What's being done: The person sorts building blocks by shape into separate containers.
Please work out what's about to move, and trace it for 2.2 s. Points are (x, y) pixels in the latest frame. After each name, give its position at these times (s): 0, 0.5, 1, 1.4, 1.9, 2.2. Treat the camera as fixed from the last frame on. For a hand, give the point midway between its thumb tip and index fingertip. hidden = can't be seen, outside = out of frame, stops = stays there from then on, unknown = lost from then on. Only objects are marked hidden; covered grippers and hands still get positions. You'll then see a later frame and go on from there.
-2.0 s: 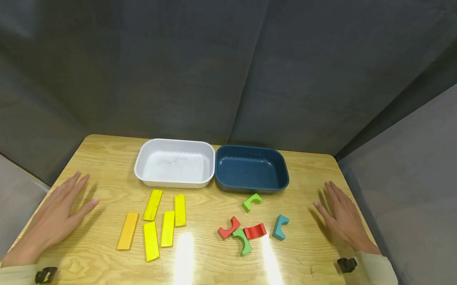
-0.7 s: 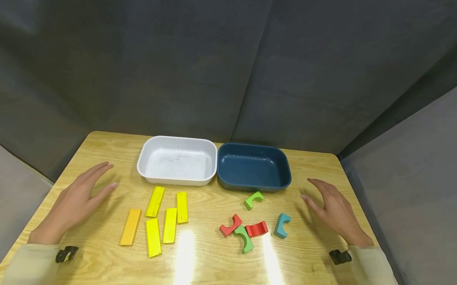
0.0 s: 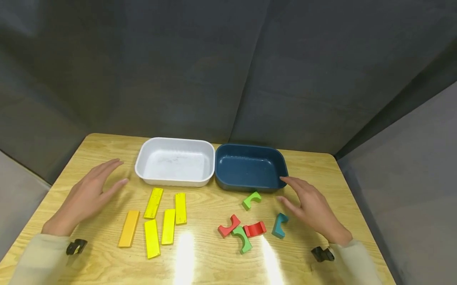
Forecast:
left hand: (135, 170) (139, 168) (142, 162) (147, 156) (153, 152) (155, 150)
right hand: (285, 187) (264, 188) (247, 186) (236, 189) (221, 192) (210, 195)

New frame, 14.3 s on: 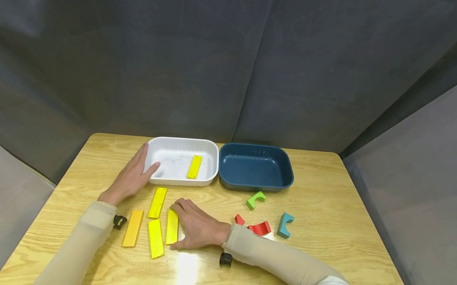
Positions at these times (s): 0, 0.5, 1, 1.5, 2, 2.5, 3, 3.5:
yellow rectangular block: (172, 226) (172, 227) (173, 227) (174, 223) (175, 215) (179, 197) (182, 183) (182, 174)
right hand: (178, 225) (178, 226) (179, 225) (180, 222) (182, 214) (186, 197) (188, 184) (189, 175)

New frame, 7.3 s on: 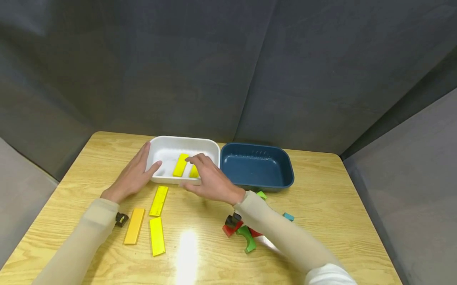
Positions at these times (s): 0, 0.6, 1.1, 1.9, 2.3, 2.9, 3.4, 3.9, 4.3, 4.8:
right hand: (192, 173) (183, 191) (171, 211) (163, 229) (161, 232) (163, 236) stops

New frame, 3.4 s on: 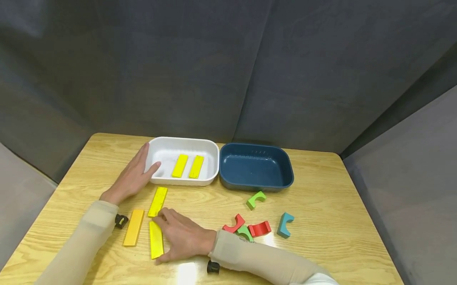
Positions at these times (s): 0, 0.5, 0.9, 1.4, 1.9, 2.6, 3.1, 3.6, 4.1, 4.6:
yellow rectangular block: (156, 240) (156, 240) (157, 240) (159, 240) (164, 235) (167, 228) (173, 219) (179, 199) (184, 178) (186, 164)
right hand: (162, 237) (162, 239) (163, 238) (165, 237) (169, 233) (173, 227) (180, 218) (186, 199) (191, 180) (193, 165)

